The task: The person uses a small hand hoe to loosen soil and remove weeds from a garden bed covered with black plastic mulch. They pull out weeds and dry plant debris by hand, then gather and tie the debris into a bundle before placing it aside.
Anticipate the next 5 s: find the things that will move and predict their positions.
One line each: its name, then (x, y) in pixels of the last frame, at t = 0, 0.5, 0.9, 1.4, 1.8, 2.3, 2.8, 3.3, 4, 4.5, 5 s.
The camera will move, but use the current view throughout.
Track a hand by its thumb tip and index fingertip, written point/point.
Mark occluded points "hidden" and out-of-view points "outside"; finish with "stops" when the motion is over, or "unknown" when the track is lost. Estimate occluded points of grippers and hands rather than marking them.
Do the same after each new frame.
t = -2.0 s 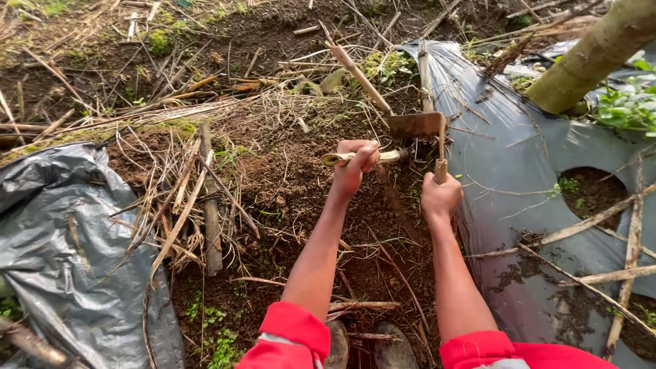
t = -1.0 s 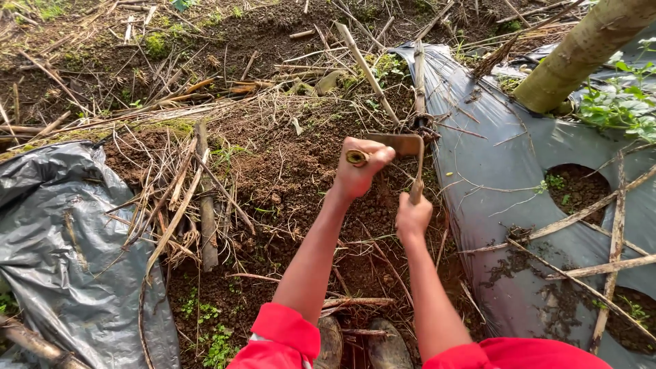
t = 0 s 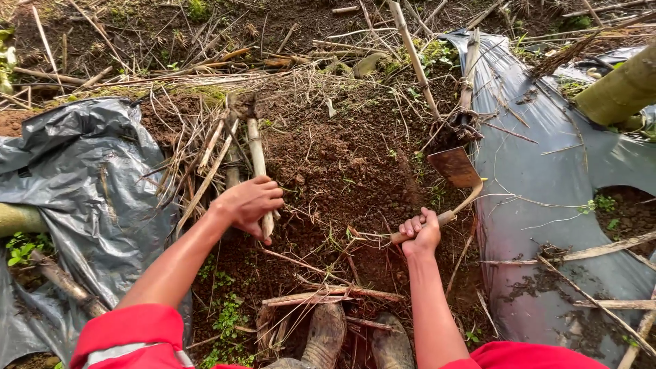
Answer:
small hand hoe with wooden handle: (466, 202) (463, 203) (464, 204) (463, 203) (462, 202) (461, 204) (460, 208) (457, 208) (459, 205) (458, 205) (438, 194)
thick pale cut stalk: (258, 169) (269, 168) (276, 146) stops
slender tan stalk with root: (414, 59) (414, 59) (414, 59) (354, 104) (289, 177) (267, 185) (269, 175) stops
thick whitish cut stalk: (469, 74) (469, 74) (469, 74) (469, 74) (469, 74) (469, 74) (469, 74) (496, 65) (261, 175) (255, 176) (255, 176)
left hand: (266, 245)/(271, 209) (243, 263)/(283, 222) (381, 102)/(410, 85) (374, 121)/(367, 115) (289, 153)/(277, 166) (285, 150)/(263, 162) (457, 107)/(432, 111) (468, 133)/(457, 105) (262, 131)/(269, 130) (322, 146)/(328, 147) (364, 140)/(366, 143)
right hand: (424, 209)/(423, 220) (423, 210)/(422, 222) (422, 209)/(421, 222) (421, 210)/(420, 222) (422, 209)/(420, 222) (422, 208)/(420, 221) (423, 210)/(420, 223) (418, 210)/(416, 222) (420, 211)/(418, 223) (419, 209)/(416, 222) (413, 202)/(410, 208)

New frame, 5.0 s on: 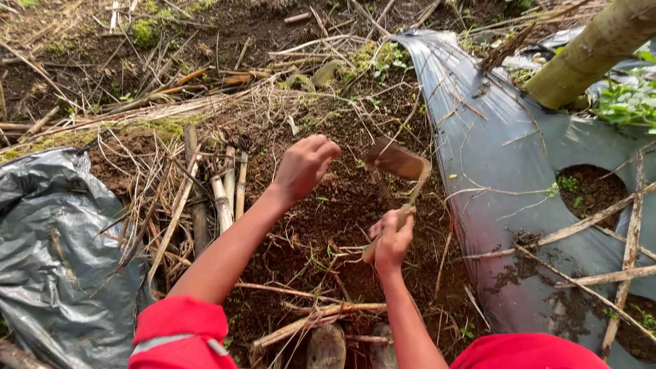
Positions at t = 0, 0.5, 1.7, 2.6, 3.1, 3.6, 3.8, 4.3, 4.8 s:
small hand hoe with wooden handle: (415, 195) (369, 192) stops
thin pale dry twigs: hidden (419, 121) (389, 159) (356, 146) (347, 139) stops
handful of small green weeds: (390, 64) (390, 64) (390, 64) (390, 64) (390, 64) (388, 61) (395, 50) (389, 53) (378, 66)
left hand: (333, 155)/(335, 157) (342, 208)/(331, 202) (376, 138)/(389, 147) (339, 126)/(353, 134) (333, 126)/(347, 134) (338, 126)/(350, 131) (339, 130)/(346, 128) (340, 130)/(349, 130) (341, 132)/(352, 136)
right hand: (391, 210)/(389, 217) (419, 130)/(417, 125) (378, 172)/(379, 179) (428, 80)/(434, 78) (410, 62)/(406, 61) (401, 61)/(397, 58) (410, 46)/(403, 42) (397, 51)/(391, 49) (380, 73)/(377, 71)

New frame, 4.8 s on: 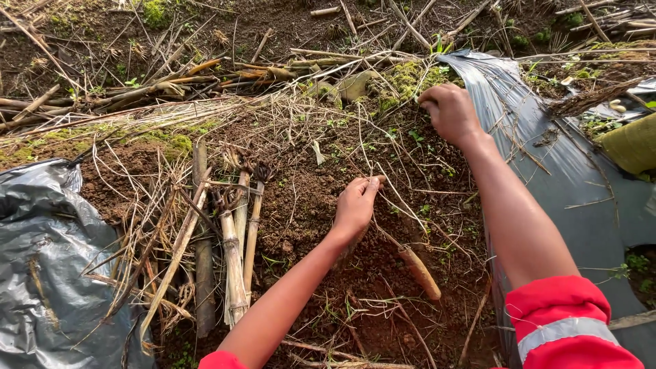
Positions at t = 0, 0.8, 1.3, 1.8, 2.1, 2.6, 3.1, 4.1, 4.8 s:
small hand hoe with wooden handle: (396, 244) (396, 244) (396, 244) (396, 244) (396, 244) (396, 244) (396, 244) (398, 234) (454, 149)
thin pale dry twigs: (385, 184) (383, 184) (385, 186) (386, 188) (384, 188) (380, 187) (386, 192) (313, 209) hidden
handful of small green weeds: (423, 100) (434, 106) (441, 107) (412, 142) (424, 126) (395, 121) (412, 159) (381, 226) (381, 226)
left hand: (375, 181)/(386, 184) (375, 182)/(385, 184) (375, 185)/(384, 186) (375, 185)/(384, 186) (374, 184)/(384, 186) (372, 184)/(382, 185) (374, 186)/(384, 188) (288, 180)/(301, 191) (352, 257)/(346, 219)
right hand: (423, 106)/(420, 103) (437, 109)/(433, 104) (442, 111)/(436, 104) (409, 143)/(406, 138) (409, 125)/(409, 121) (400, 128)/(398, 126) (398, 167)/(410, 154) (380, 259)/(400, 244) (436, 164)/(444, 162)

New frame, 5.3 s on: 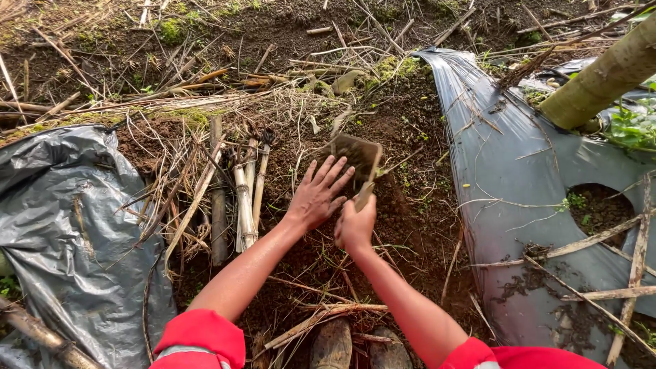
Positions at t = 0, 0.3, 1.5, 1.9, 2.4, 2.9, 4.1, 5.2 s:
small hand hoe with wooden handle: (369, 179) (401, 156) (408, 195) (408, 152) (361, 171) stops
flat bent dry stalk: (581, 244) (581, 244) (581, 244) (581, 244) (581, 244) (581, 244) (602, 229) (482, 185)
dark brown dry stick with root: (546, 56) (546, 56) (546, 56) (546, 56) (546, 56) (546, 56) (546, 56) (585, 38)
left hand: (346, 198)/(353, 169) (344, 204)/(351, 177) (349, 207)/(363, 183) (348, 209)/(357, 182) (348, 181)/(350, 173) (419, 189)/(429, 181) (511, 201)/(524, 182) (484, 176)/(512, 151)
right hand: (350, 203)/(354, 198) (378, 184)/(384, 180) (375, 211)/(381, 211) (380, 171)/(383, 170) (354, 199)/(356, 195) (507, 185)/(509, 193) (618, 207)/(643, 202) (649, 17)/(646, 31)

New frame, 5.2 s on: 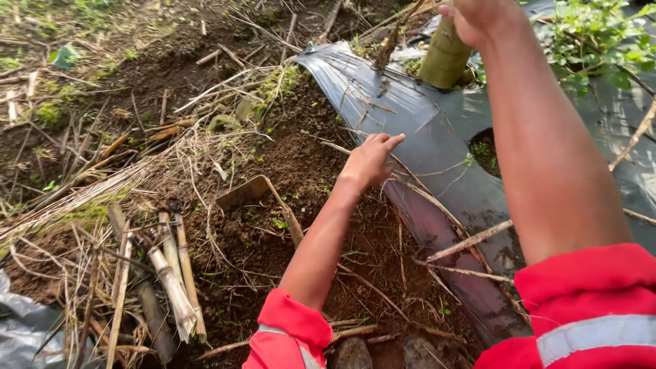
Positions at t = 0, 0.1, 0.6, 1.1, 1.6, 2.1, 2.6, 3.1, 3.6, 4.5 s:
dark brown dry stick with root: (420, 10) (400, 31) (399, 106) (464, 108) (477, 133) (437, 144) (426, 123) (436, 130) (450, 125) (389, 123)
left hand: (389, 166)/(404, 133) (378, 133)/(391, 125) (435, 93)/(409, 77) (454, 125)/(438, 118) (491, 140)/(479, 153) (483, 102)/(483, 114) (430, 81)/(442, 98) (473, 102)/(466, 117) (480, 142)/(456, 154) (412, 125)/(410, 131)
right hand: outside/(446, 6) outside/(441, 14) (407, 187)/(403, 202) (483, 116)/(462, 119) (514, 107)/(498, 110) (461, 138)/(477, 123) (448, 156)/(434, 148) (462, 152)/(460, 146) (472, 137)/(482, 131) (438, 146)/(433, 128)

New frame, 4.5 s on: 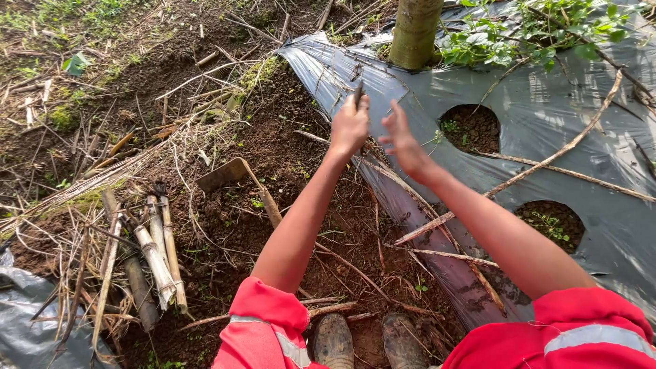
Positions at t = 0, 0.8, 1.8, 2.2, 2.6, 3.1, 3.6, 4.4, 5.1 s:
flat bent dry stalk: (359, 157) (359, 157) (414, 111) (407, 83) (388, 147) (359, 134) (392, 151) (388, 146) hidden
long tan dry stalk: (443, 228) (443, 228) (443, 228) (443, 228) (443, 228) (443, 228) (443, 228) (443, 228) (406, 185)
dark brown dry stick with root: (358, 103) (364, 105) (371, 131) (361, 110) (370, 105) (328, 90) (382, 111) (395, 110) (353, 92)
left hand: (368, 98)/(371, 107) (380, 101)/(378, 115) (387, 131)/(377, 140) (376, 102)/(369, 123) (397, 93)/(387, 100) (343, 75)/(343, 84) (410, 98)/(395, 104) (420, 150)/(409, 103) (362, 121)/(343, 67)
right hand: (387, 115)/(392, 102) (369, 141)/(369, 133) (457, 82)/(455, 80) (457, 86)/(452, 81) (383, 134)/(382, 127) (390, 143)/(382, 136) (396, 126)/(401, 119) (410, 123)/(418, 64) (396, 181)/(392, 170)

